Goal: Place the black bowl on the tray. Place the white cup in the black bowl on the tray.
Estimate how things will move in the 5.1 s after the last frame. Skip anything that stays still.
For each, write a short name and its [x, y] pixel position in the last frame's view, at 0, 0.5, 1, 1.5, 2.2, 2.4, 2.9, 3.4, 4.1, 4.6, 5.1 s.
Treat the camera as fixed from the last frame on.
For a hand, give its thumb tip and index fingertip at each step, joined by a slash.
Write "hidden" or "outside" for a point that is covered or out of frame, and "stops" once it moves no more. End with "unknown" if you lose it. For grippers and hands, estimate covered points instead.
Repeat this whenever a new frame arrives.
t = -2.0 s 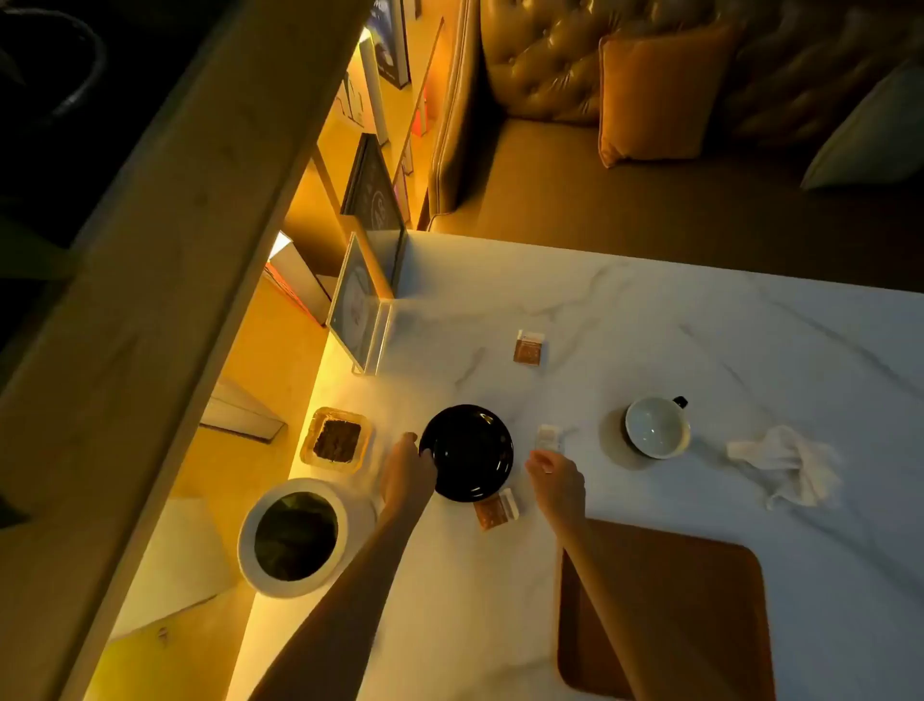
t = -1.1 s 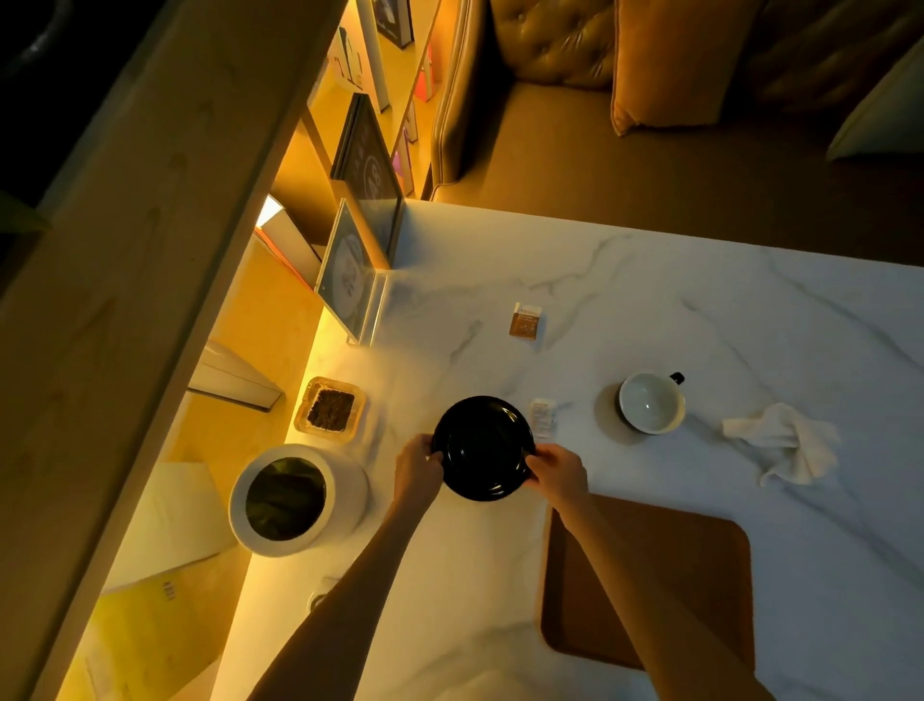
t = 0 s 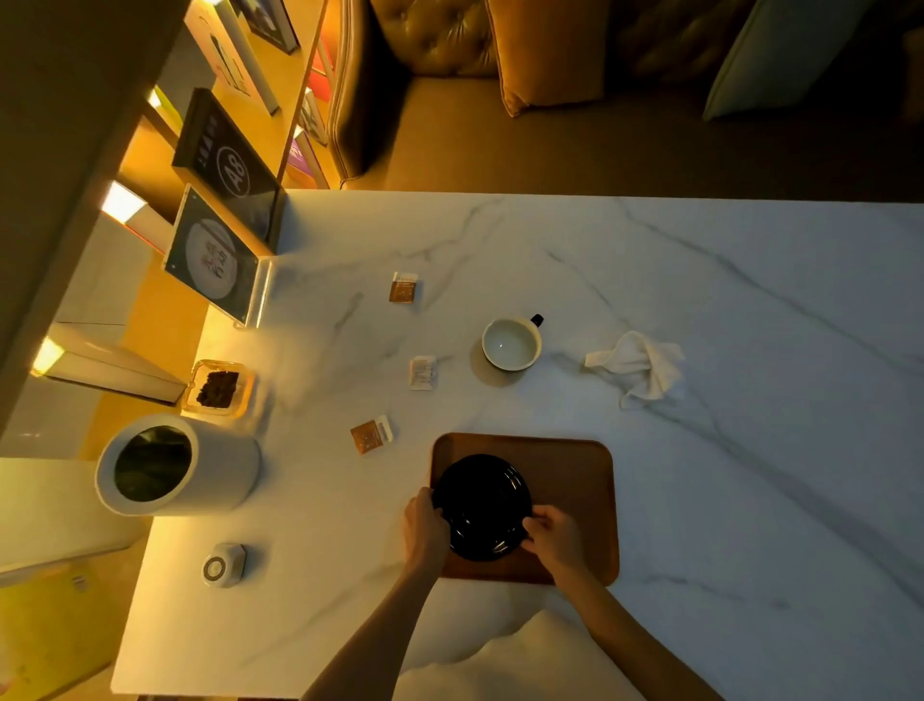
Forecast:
left hand: [432, 515]/[439, 507] [429, 504]/[426, 499] [430, 503]/[424, 501] [427, 505]/[425, 504] [429, 502]/[426, 508] [429, 501]/[426, 508] [429, 502]/[426, 511] [430, 503]/[425, 510] [391, 515]/[393, 516] [444, 388]/[444, 406] [495, 336]/[484, 324]
right hand: [524, 525]/[526, 515] [520, 520]/[521, 511] [522, 502]/[525, 497] [523, 492]/[527, 494] [523, 493]/[527, 501] [522, 495]/[526, 500] [524, 494]/[528, 500] [524, 497]/[529, 502] [524, 508]/[523, 503] [553, 400]/[548, 401] [532, 350]/[535, 336]

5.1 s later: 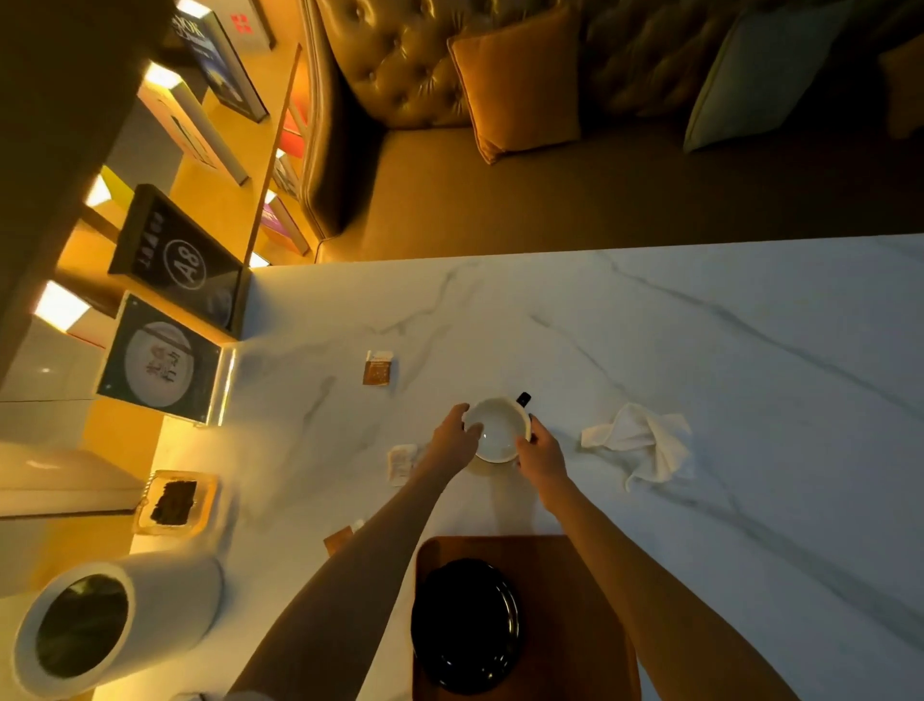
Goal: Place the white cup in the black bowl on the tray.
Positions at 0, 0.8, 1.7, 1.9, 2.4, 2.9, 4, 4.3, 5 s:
white cup with black handle: [495, 429] [466, 533] [464, 639] stops
left hand: [477, 424]/[465, 407] [453, 561]/[432, 522] [460, 680]/[430, 623] [462, 676]/[431, 621] [447, 664]/[427, 621] [448, 663]/[429, 619] [445, 662]/[428, 619] [444, 662]/[428, 619] [435, 664]/[419, 624]
right hand: [520, 437]/[523, 416] [493, 530]/[494, 499] [489, 624]/[487, 590] [494, 625]/[495, 596] [496, 624]/[491, 602] [499, 625]/[493, 603] stops

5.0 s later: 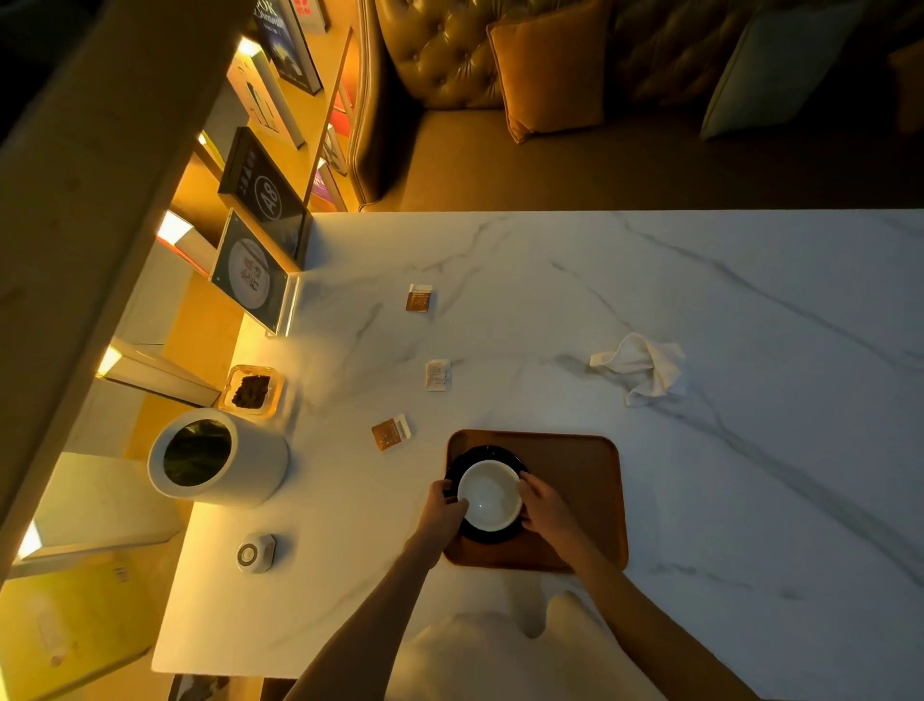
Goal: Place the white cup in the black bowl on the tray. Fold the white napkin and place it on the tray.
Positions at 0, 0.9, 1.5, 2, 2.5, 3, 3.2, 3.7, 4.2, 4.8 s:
white napkin: [644, 367] [644, 367] [650, 366] [613, 335] [507, 352] [643, 309] [681, 302] [749, 404] [703, 362] [715, 358]
left hand: [465, 508]/[452, 486] [516, 352]/[516, 356] [609, 370]/[603, 365] [608, 314]/[605, 312] [541, 305]/[532, 273] [496, 242]/[500, 238] [561, 154]/[562, 157] [762, 288]/[775, 267] [728, 259]/[737, 221] [728, 210]/[755, 163]
right hand: [519, 482]/[519, 474] [624, 352]/[623, 358] [669, 379]/[680, 370] [619, 338]/[634, 302] [547, 265]/[549, 269] [855, 163]/[846, 149] [914, 169]/outside [769, 312]/[760, 274] [728, 309]/[743, 244] [777, 200]/[739, 177]

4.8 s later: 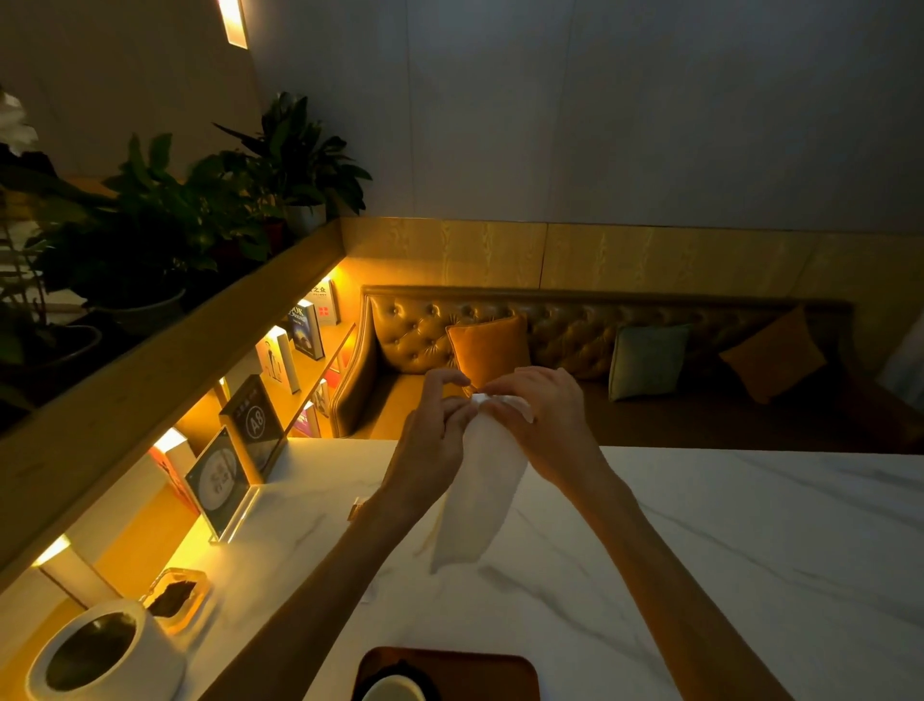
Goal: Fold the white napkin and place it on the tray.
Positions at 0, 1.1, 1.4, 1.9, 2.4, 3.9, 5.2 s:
white napkin: [481, 480] [538, 438] [539, 438] [530, 440] [510, 436] [503, 443] [487, 485]
left hand: [469, 400]/[468, 380] [460, 474]/[455, 457] [451, 455]/[455, 458] [439, 458]/[440, 462] [407, 426]/[406, 420] [488, 432]/[480, 418] [439, 453]/[439, 444]
right hand: [486, 396]/[485, 390] [616, 346]/[622, 337] [624, 355]/[631, 348] [607, 363]/[612, 355] [604, 373]/[611, 365] [502, 440]/[508, 422] [534, 442]/[515, 445]

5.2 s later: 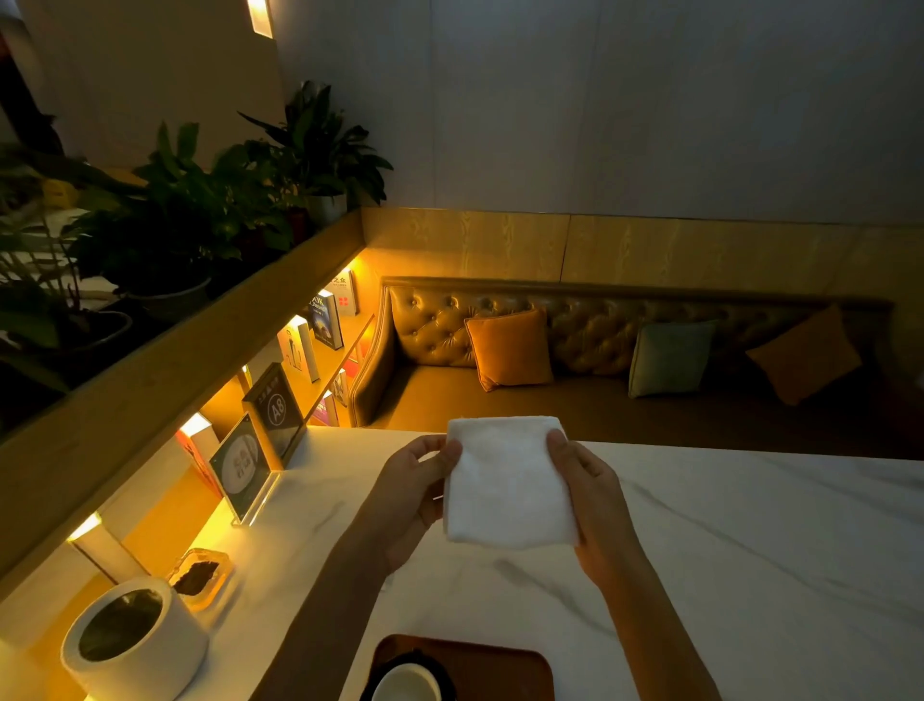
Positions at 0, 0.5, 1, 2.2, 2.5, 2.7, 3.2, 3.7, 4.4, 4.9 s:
white napkin: [508, 481] [511, 490] [516, 499] [526, 461] [534, 456] [533, 468] [526, 475] [514, 483] [510, 495] outside
left hand: [458, 447]/[458, 438] [478, 470]/[474, 448] [486, 494]/[487, 464] [466, 477]/[488, 441] [494, 506]/[488, 433] [504, 475]/[496, 448] [513, 494]/[489, 441] [474, 456]/[480, 443] [455, 449]/[475, 462] outside
right hand: [556, 438]/[536, 441] [551, 480]/[537, 466] [562, 500]/[544, 471] [584, 478]/[569, 442] [578, 469]/[573, 434] [584, 459]/[576, 444] [574, 459]/[565, 451] [564, 456]/[562, 449] [558, 467]/[562, 458] outside

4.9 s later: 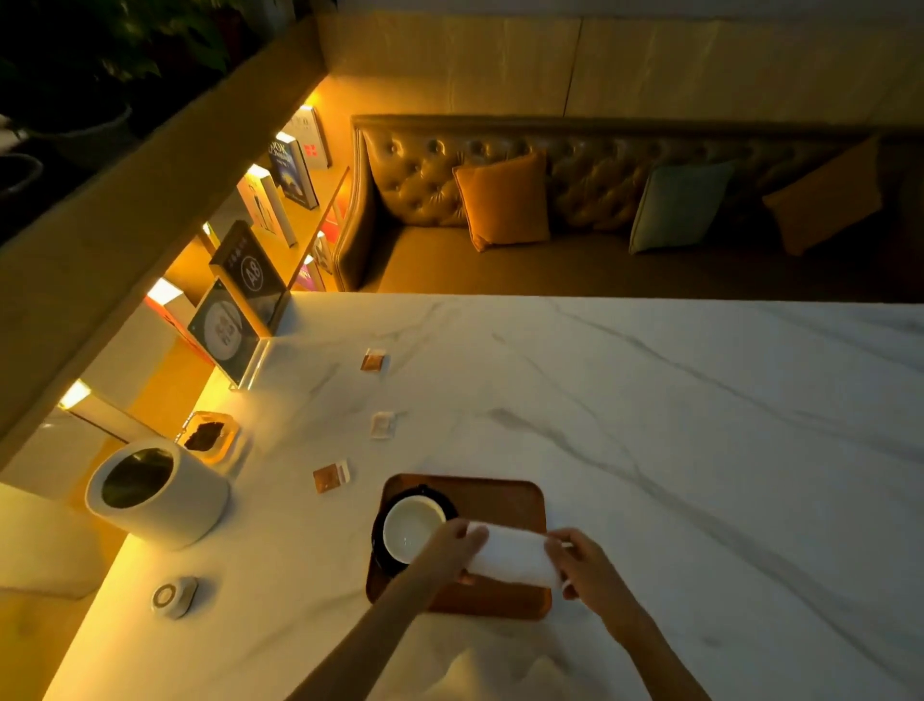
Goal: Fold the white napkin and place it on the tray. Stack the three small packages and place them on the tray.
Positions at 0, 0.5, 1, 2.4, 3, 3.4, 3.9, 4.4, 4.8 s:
white napkin: [511, 555] [512, 582] [506, 585] [508, 580] [495, 571] [495, 571] [495, 571] [495, 571] hidden
small brown and white packet: [331, 476] [331, 476] [331, 476] [331, 476] [331, 476] [331, 476] [333, 477] [326, 462] [313, 438]
left hand: [486, 528]/[486, 536] [484, 555]/[481, 554] [472, 558]/[467, 557] [477, 574]/[488, 538] [317, 500]/[318, 494] [294, 454]/[299, 464] [326, 467]/[323, 464] [333, 464]/[334, 463] [321, 438]/[323, 436]
right hand: [550, 541]/[546, 543] [545, 570]/[546, 560] [543, 573]/[541, 566] [533, 557]/[528, 544] [396, 482]/[401, 473] [362, 442]/[367, 448] [340, 466]/[352, 477] [329, 448]/[334, 450] [367, 407]/[383, 413]

